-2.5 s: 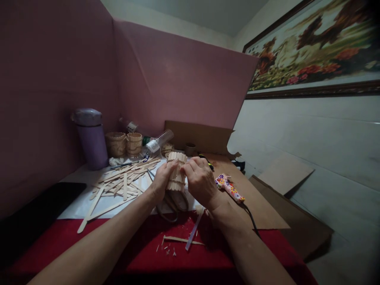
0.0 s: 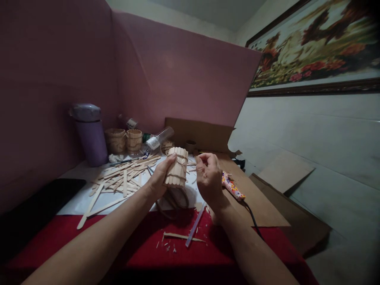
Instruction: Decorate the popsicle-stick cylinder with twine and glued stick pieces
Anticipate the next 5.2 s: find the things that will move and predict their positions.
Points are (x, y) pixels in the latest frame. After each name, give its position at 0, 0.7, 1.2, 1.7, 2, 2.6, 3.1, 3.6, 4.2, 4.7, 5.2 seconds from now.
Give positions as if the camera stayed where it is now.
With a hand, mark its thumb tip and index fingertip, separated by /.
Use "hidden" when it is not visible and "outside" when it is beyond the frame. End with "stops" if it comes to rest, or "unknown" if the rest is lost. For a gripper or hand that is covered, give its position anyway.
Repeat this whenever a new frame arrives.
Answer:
right hand: (197, 160)/(195, 162) (184, 169)/(183, 171) (196, 161)/(194, 162) (197, 166)/(190, 168) (191, 167)/(185, 167) (186, 170)/(183, 172) (198, 162)/(195, 162) (196, 165)/(191, 166) (186, 169)/(183, 172) (198, 162)/(194, 163) (192, 165)/(191, 165)

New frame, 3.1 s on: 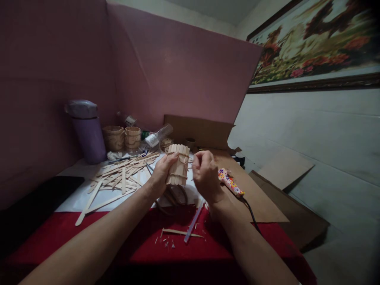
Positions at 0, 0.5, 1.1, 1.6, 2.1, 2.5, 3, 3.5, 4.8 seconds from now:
left hand: (180, 152)/(180, 157) (174, 150)/(180, 156) (179, 154)/(177, 156) (179, 152)/(180, 156) (170, 150)/(179, 154) (176, 151)/(180, 157) unknown
right hand: (197, 159)/(193, 159) (194, 162)/(190, 163) (185, 166)/(181, 170) (196, 159)/(193, 160) (191, 162)/(190, 162) (186, 165)/(183, 168) (184, 168)/(181, 170) stops

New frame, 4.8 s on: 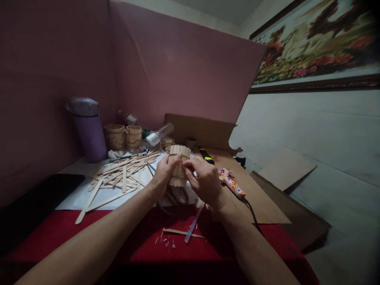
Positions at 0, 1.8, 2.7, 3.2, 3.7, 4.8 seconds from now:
popsicle-stick cylinder with twine bands: (179, 165) (179, 164) (176, 163) (173, 161) (160, 152) (169, 154)
right hand: (187, 167)/(183, 169) (188, 166)/(185, 168) (201, 157)/(195, 163) (198, 158)/(195, 165) (205, 156)/(202, 163) unknown

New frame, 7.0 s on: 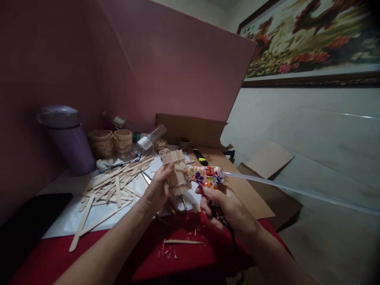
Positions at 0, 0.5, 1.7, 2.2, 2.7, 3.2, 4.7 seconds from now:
right hand: (203, 184)/(197, 195) (202, 184)/(198, 195) (202, 185)/(198, 197) (201, 187)/(198, 198) (202, 188)/(201, 202) (203, 189)/(204, 208) (205, 187)/(200, 199)

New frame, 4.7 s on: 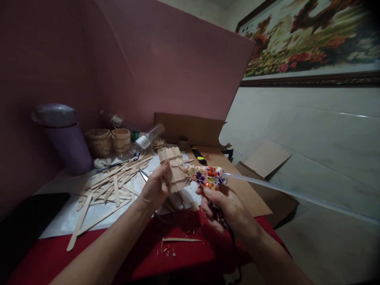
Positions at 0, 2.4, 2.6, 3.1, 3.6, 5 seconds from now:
popsicle-stick cylinder with twine bands: (173, 169) (164, 163) (156, 159) (157, 161) (161, 162) (169, 168)
floral hot glue gun: (210, 177) (225, 158) (219, 171) (221, 179) stops
small wooden stick sliver: hidden hidden hidden (188, 181) (182, 182) (177, 174)
left hand: (173, 159)/(179, 159) (158, 154)/(165, 151) (148, 150)/(154, 145) (151, 151)/(156, 147) (154, 151)/(160, 148) (167, 160)/(173, 159)
right hand: (203, 186)/(198, 197) (220, 161)/(218, 168) (219, 175)/(221, 173) (192, 180)/(189, 182) (182, 180)/(183, 182) (180, 175)/(177, 177)

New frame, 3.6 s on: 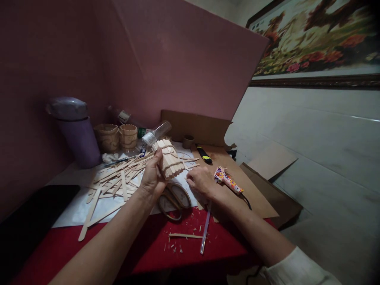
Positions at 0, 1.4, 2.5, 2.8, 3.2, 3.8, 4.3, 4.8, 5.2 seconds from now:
popsicle-stick cylinder with twine bands: (169, 159) (177, 165) (178, 163) stops
small wooden stick sliver: (188, 180) (185, 171) stops
left hand: (162, 148)/(168, 145) (175, 157)/(181, 156) (187, 164)/(177, 156) stops
right hand: (188, 178)/(189, 180) (188, 172)/(185, 174) (190, 170)/(188, 173) (192, 171)/(188, 173) (192, 171)/(188, 173) (192, 171)/(190, 174) (191, 173)/(189, 174) (192, 172)/(188, 173) (189, 172)/(188, 174)

